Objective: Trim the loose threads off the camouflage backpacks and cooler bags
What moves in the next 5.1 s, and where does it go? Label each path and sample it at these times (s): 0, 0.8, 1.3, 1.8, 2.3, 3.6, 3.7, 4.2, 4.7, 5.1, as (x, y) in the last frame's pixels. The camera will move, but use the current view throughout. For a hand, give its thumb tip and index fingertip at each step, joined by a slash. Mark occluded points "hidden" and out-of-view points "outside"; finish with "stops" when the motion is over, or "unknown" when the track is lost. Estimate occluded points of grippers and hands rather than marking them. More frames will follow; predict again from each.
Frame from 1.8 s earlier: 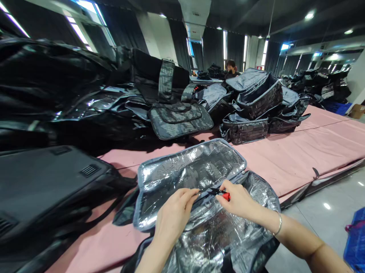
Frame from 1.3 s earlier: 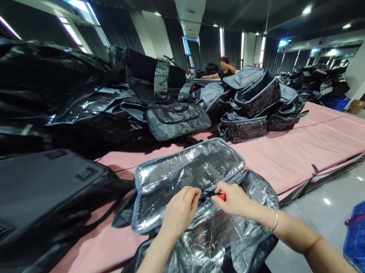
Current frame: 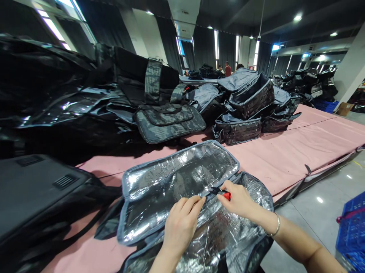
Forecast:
camouflage cooler backpack: (194, 214) (194, 215) (197, 219) (199, 224) (192, 225) (195, 226) (195, 226) (197, 226) (197, 223) (196, 222)
red-handled thread snips: (221, 193) (214, 181) (209, 183) (208, 192) (199, 196) (197, 192) (196, 191) (193, 192) (206, 185) (208, 180)
left hand: (197, 206)/(204, 201) (194, 192)/(195, 198) (189, 202)/(189, 203) (187, 208)/(190, 215) (179, 208)/(183, 215) (185, 205)/(185, 213) (184, 205)/(184, 213) (184, 203)/(184, 212) (193, 207)/(191, 205) (199, 204)/(199, 203)
right hand: (221, 195)/(221, 191) (217, 181)/(212, 182) (216, 181)/(212, 183) (207, 198)/(207, 200) (201, 194)/(202, 193) (200, 194)/(195, 191) (198, 194)/(194, 190) (197, 194)/(192, 190) (205, 192)/(205, 191) (205, 187)/(203, 179)

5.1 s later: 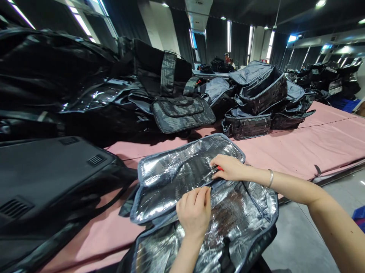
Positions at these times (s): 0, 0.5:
red-handled thread snips: (216, 169) (236, 159)
right hand: (213, 176)/(211, 168) (220, 173)/(220, 176)

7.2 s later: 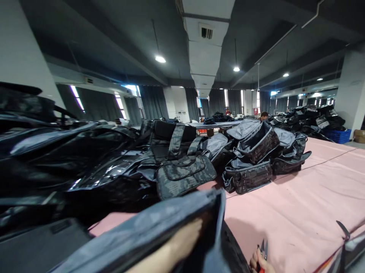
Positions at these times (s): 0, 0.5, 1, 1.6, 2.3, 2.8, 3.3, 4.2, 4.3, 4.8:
camouflage cooler backpack: hidden (168, 240) (166, 253) (161, 265) outside outside outside outside outside outside
red-handled thread snips: hidden hidden (280, 258) (211, 181) (219, 181) (232, 174) (205, 190) (197, 191) (202, 189) (209, 191)

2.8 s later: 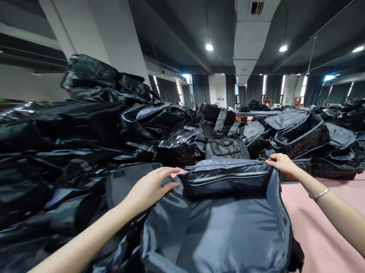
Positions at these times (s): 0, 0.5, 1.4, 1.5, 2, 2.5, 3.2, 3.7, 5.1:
red-handled thread snips: (271, 160) (248, 167) (241, 165) (246, 165) (253, 168) (244, 171) (239, 175) (252, 170) (248, 168)
left hand: (179, 182)/(180, 176) (180, 180)/(176, 188) (224, 177)/(219, 184) (224, 176)/(223, 180) (229, 177)/(227, 180) (230, 179)/(228, 183) (229, 182)/(229, 185) (230, 178)/(231, 176) (224, 182)/(222, 182)
right hand: (267, 162)/(269, 166) (246, 171)/(242, 170) (236, 171)/(236, 169) (239, 168)/(239, 164) (242, 170)/(242, 167) (242, 175)/(241, 171) (240, 176)/(238, 173) (250, 172)/(249, 168) (243, 172)/(241, 165)

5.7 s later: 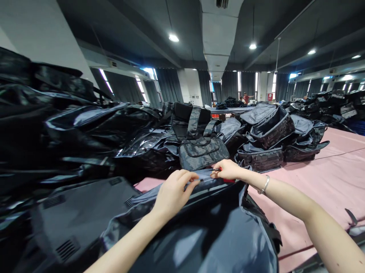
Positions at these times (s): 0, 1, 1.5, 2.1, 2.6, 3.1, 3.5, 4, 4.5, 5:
camouflage cooler backpack: (197, 227) (197, 226) (197, 228) (197, 228) (191, 224) (201, 235) (197, 239) stops
red-handled thread snips: (220, 173) (217, 176) (212, 177) (227, 178) (254, 206) (254, 262) (249, 259) (251, 271) (244, 272) (250, 268)
left hand: (196, 181)/(197, 182) (202, 185)/(200, 188) (201, 185)/(200, 189) (192, 193)/(192, 183) (170, 165)/(176, 168) (199, 266)/(206, 264) outside (227, 264)/(229, 267) (229, 265)/(229, 267) (230, 267)/(230, 269)
right hand: (210, 178)/(215, 179) (218, 177)/(219, 174) (212, 180)/(214, 176) (221, 190)/(218, 180) (259, 200)/(250, 208) (245, 245)/(247, 261) (244, 237)/(252, 253) (246, 272)/(245, 266) outside/(241, 270) (248, 272)/(247, 270)

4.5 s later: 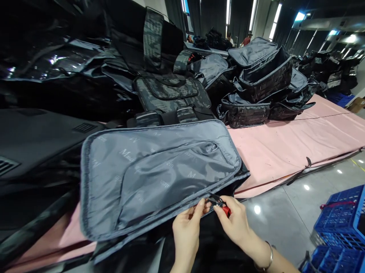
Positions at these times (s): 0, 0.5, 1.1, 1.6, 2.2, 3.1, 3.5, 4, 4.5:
camouflage cooler backpack: (164, 184) (164, 183) (162, 184) (163, 184) (164, 185) (165, 185) (162, 186) (156, 183) (165, 174)
red-handled thread snips: (220, 204) (226, 200) (223, 203) (224, 203) (219, 206) (216, 208) (217, 204) (252, 191) (247, 177)
right hand: (218, 208)/(217, 203) (224, 203)/(223, 202) (222, 205)/(221, 205) (222, 205)/(220, 206) (218, 210)/(214, 210) (215, 210)/(211, 214) (215, 208)/(210, 212) (250, 180)/(245, 184) (246, 169)/(244, 175)

